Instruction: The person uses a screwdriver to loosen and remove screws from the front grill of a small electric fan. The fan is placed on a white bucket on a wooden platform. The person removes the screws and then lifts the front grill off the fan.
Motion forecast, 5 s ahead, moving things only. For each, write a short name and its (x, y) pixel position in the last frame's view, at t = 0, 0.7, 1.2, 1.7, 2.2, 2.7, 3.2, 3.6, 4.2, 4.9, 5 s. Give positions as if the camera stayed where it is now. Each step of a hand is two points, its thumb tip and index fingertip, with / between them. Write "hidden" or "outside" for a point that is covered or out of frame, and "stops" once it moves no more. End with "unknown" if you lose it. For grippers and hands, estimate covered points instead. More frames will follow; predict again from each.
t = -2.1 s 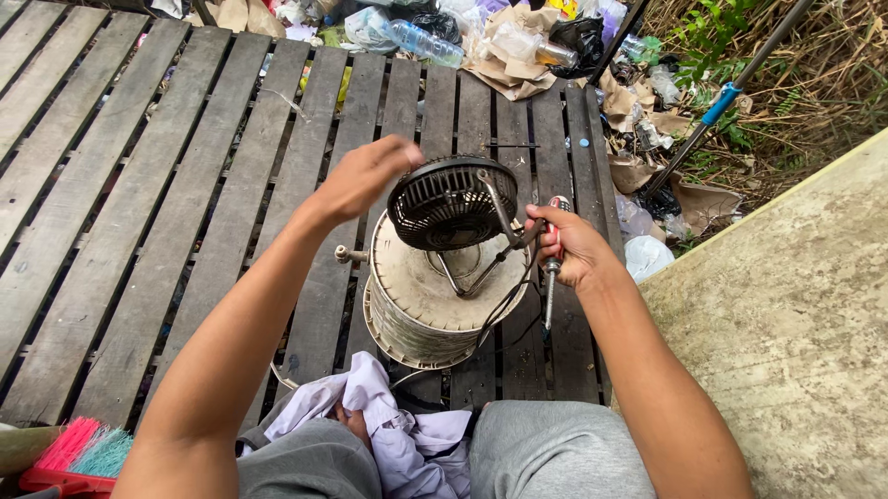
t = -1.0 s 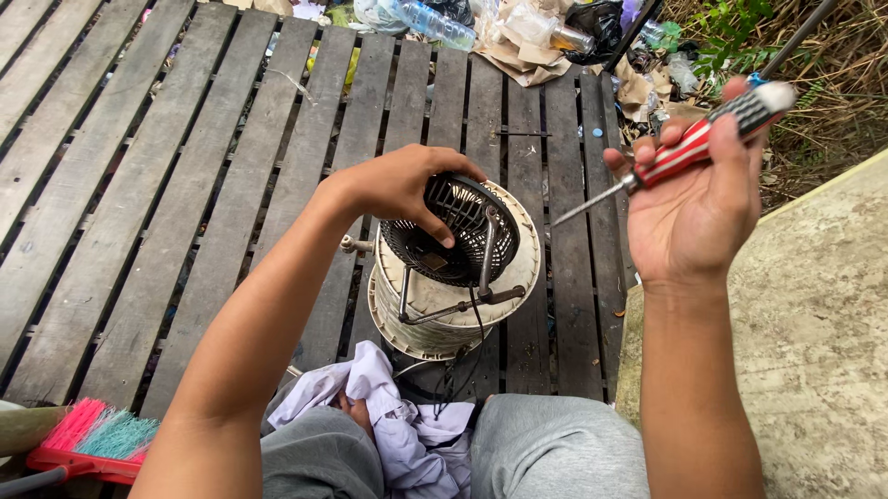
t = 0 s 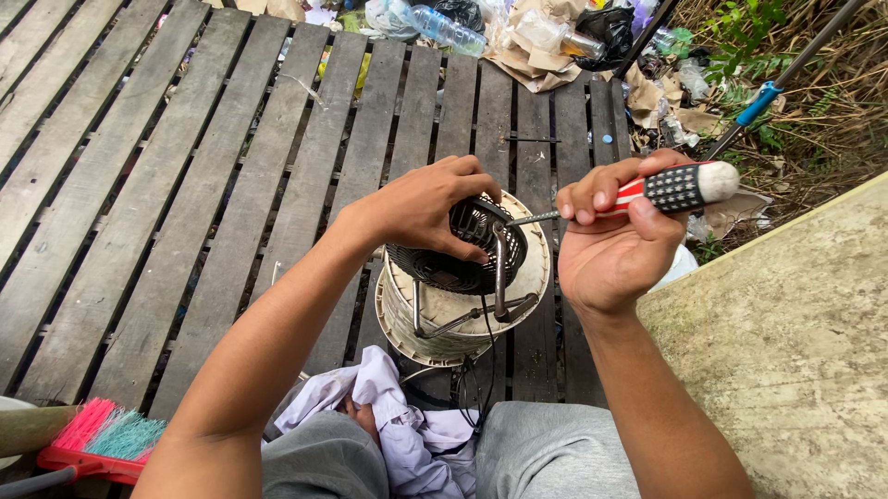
screwdriver with stars-and-stripes handle: (627, 195) (623, 200) (621, 199) (602, 177) (595, 180) (579, 167) (581, 159) (564, 145) (567, 153) (575, 144) (577, 150)
right hand: (642, 201)/(646, 174) (638, 204)/(636, 176) (646, 198)/(637, 176) (663, 175)/(603, 155) (677, 142)/(621, 146) (655, 132)/(615, 108) (667, 114)/(632, 85) (649, 100)/(626, 87) (638, 105)/(616, 95) (661, 98)/(615, 79) (670, 96)/(602, 59)

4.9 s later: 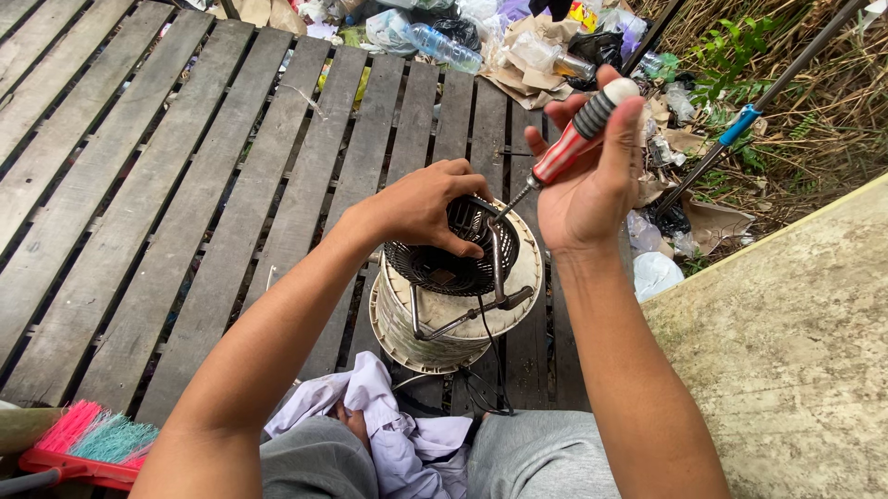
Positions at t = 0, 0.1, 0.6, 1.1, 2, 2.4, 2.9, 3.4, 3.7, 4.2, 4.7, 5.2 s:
screwdriver with stars-and-stripes handle: (563, 152) (565, 158) (569, 161) (567, 159) (583, 166) (576, 159) (571, 165) (579, 168) (586, 169) (589, 169) (592, 167) (576, 162)
left hand: (476, 258)/(487, 202) (475, 264)/(488, 206) (474, 254)/(484, 200) (473, 254)/(482, 198) (474, 260)/(485, 201) (482, 259)/(488, 201) (487, 250)/(492, 206) (488, 256)/(494, 210) (488, 255)/(494, 210) (492, 259)/(499, 212) (493, 260)/(498, 214) (488, 244)/(486, 201)
right hand: (643, 110)/(601, 93) (650, 109)/(588, 74) (647, 134)/(600, 113) (643, 135)/(606, 94) (687, 143)/(604, 133) (659, 133)/(617, 100) (645, 137)/(610, 115) (658, 136)/(609, 115) (685, 159)/(608, 105) (689, 147)/(605, 117) (686, 133)/(606, 112) (662, 129)/(600, 92)

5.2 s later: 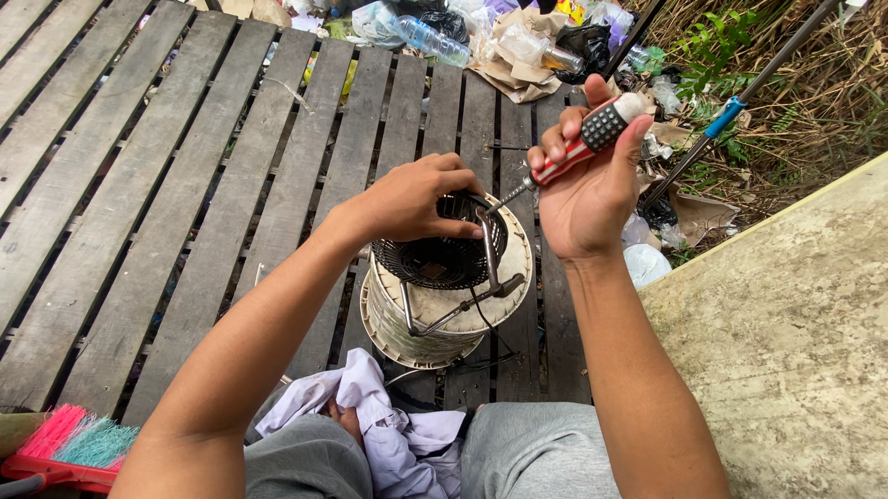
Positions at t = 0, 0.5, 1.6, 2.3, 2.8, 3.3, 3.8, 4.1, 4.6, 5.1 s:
screwdriver with stars-and-stripes handle: (566, 155) (582, 171) (580, 170) (567, 147) (566, 152) (558, 148) (564, 145) (560, 145) (558, 140) (569, 148)
left hand: (479, 239)/(477, 195) (476, 227)/(472, 188) (480, 232)/(475, 191) (477, 241)/(475, 199) (477, 238)/(475, 196) (474, 239)/(486, 203) (475, 242)/(482, 209) (478, 244)/(485, 212) stops
right hand: (650, 122)/(589, 86) (665, 126)/(622, 137) (651, 123)/(612, 142) (642, 117)/(587, 98) (658, 125)/(591, 102) (644, 120)/(581, 89) (627, 122)/(592, 72) (618, 106)/(596, 89) (600, 104)/(595, 99) (624, 119)/(608, 108)

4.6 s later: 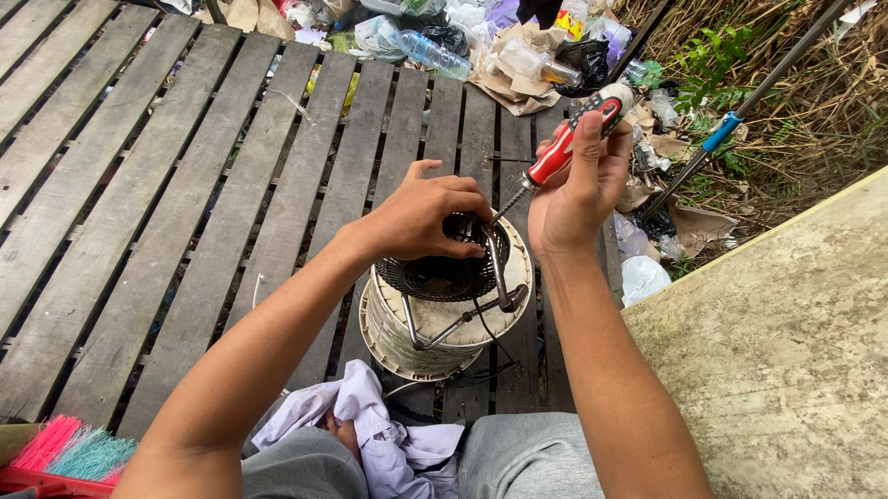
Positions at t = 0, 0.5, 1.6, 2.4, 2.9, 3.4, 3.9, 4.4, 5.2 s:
screwdriver with stars-and-stripes handle: (556, 154) (568, 162) (570, 164) (584, 166) (583, 175) (561, 152) stops
right hand: (597, 119)/(593, 114) (621, 134)/(606, 123) (630, 136)/(633, 96) (642, 129)/(649, 115) (643, 148)/(616, 126) (632, 125)/(583, 101) (629, 116)/(594, 86) (631, 122)/(592, 71) (631, 118)/(562, 147)

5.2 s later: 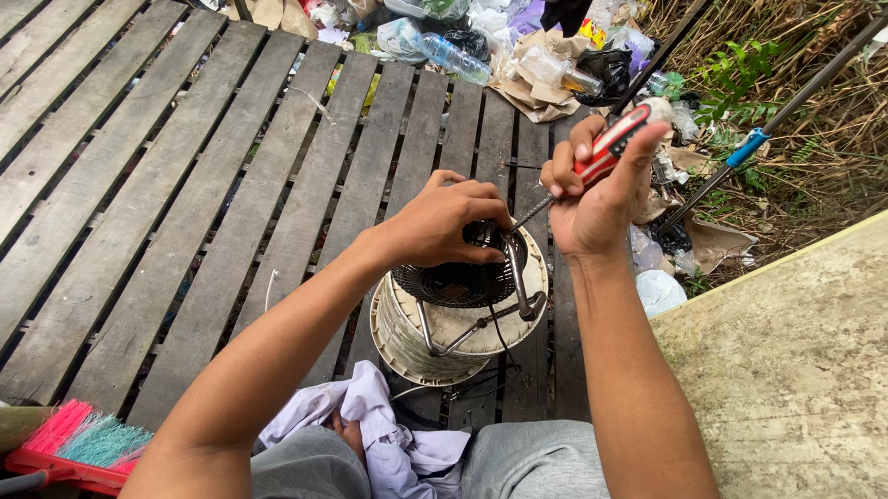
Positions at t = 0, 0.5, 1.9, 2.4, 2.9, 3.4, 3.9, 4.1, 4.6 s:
screwdriver with stars-and-stripes handle: (594, 164) (601, 171) (593, 161) (584, 153) (588, 167) (589, 239) (553, 254) (553, 252) (573, 220)
left hand: (496, 262)/(505, 232) (499, 265)/(506, 234) (493, 251)/(507, 214) (489, 215)/(491, 219) (500, 234)/(497, 236) (508, 236)/(491, 227) (496, 227)/(497, 232) (495, 229)/(495, 228) (495, 227)/(499, 224)
right hand: (669, 136)/(593, 160) (677, 130)/(609, 157) (650, 133)/(638, 122) (651, 135)/(654, 87) (614, 131)/(658, 88) (548, 237)/(539, 213) (507, 248)/(504, 219) (508, 248)/(502, 219) (564, 196)/(575, 155)

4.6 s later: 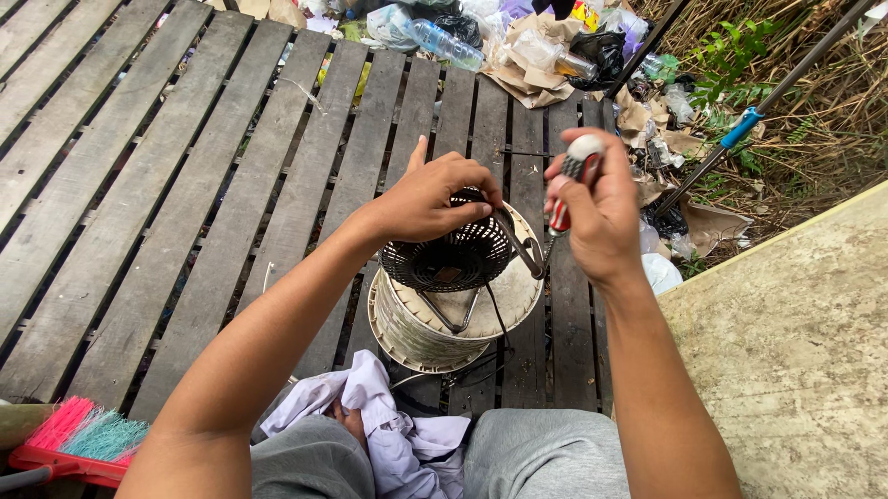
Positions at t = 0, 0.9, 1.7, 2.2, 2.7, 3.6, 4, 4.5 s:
screwdriver with stars-and-stripes handle: (566, 202) (551, 227) (545, 228) (545, 230) (562, 211) (550, 203) stops
left hand: (488, 213)/(493, 209) (490, 225)/(489, 199) (491, 214)/(496, 208) (490, 213)/(496, 214) (486, 229)/(505, 173) (456, 254)/(494, 159) (456, 252)/(493, 164) (457, 252)/(493, 166)
right hand: (556, 178)/(566, 137) (499, 251)/(512, 241) (499, 251)/(511, 248) (500, 250)/(510, 252) (503, 224)/(521, 223) (491, 218)/(507, 213) stops

